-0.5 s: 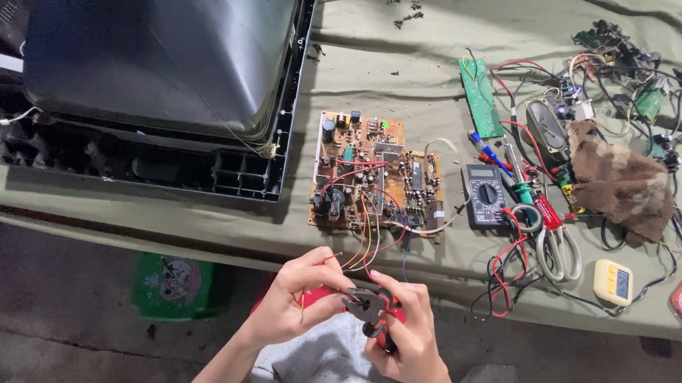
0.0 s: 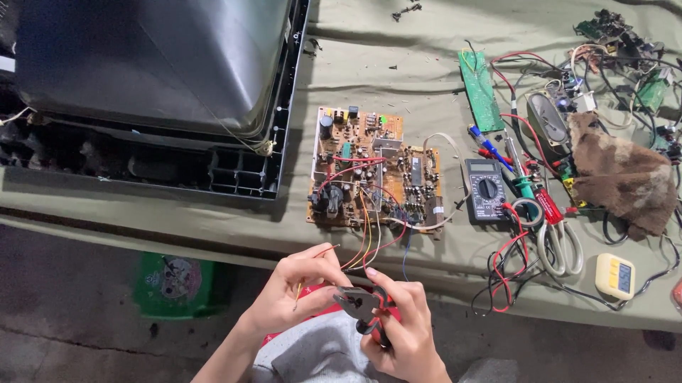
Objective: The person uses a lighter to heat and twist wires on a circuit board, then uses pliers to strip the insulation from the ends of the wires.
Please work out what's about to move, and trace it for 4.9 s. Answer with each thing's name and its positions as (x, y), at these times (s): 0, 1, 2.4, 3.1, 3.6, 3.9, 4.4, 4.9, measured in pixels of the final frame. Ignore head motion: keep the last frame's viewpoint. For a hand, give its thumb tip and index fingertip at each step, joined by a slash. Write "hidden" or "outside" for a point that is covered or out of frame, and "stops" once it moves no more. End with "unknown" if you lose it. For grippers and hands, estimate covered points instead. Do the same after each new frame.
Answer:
red-handled pliers: (377, 315) (379, 300) (503, 198) (494, 187) stops
bunch of thin colored circuit board wires: (357, 257) (350, 253) (366, 259) (370, 258) (376, 260) stops
left hand: (341, 299)/(348, 294) (351, 292)/(360, 279) (364, 294)/(368, 288) (365, 284)/(370, 280) (369, 308)/(369, 278) (363, 307)/(371, 294) (357, 286)/(357, 285) (365, 295)/(363, 291)
right hand: (367, 331)/(371, 315) (362, 310)/(362, 284) (489, 208)/(517, 200) (488, 215)/(493, 201) (402, 292)/(404, 288) (391, 306)/(395, 298) (366, 316)/(370, 302) (375, 313)/(385, 295)

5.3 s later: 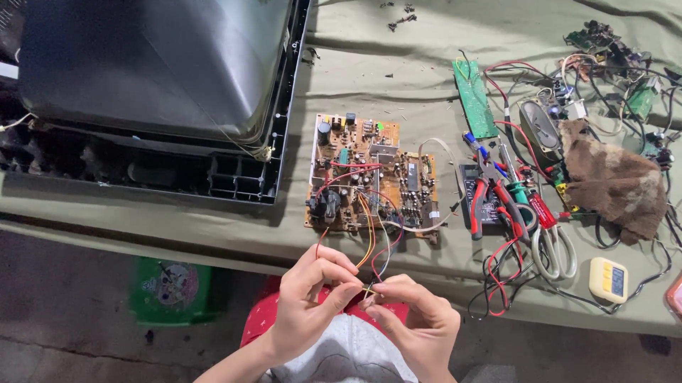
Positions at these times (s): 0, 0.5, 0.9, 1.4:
left hand: (356, 289)/(356, 287) (369, 307)/(368, 293) (360, 302)/(365, 297) (365, 311)/(366, 292)
right hand: (366, 315)/(375, 289) (371, 307)/(377, 291) (368, 305)/(376, 288) (373, 301)/(381, 293)

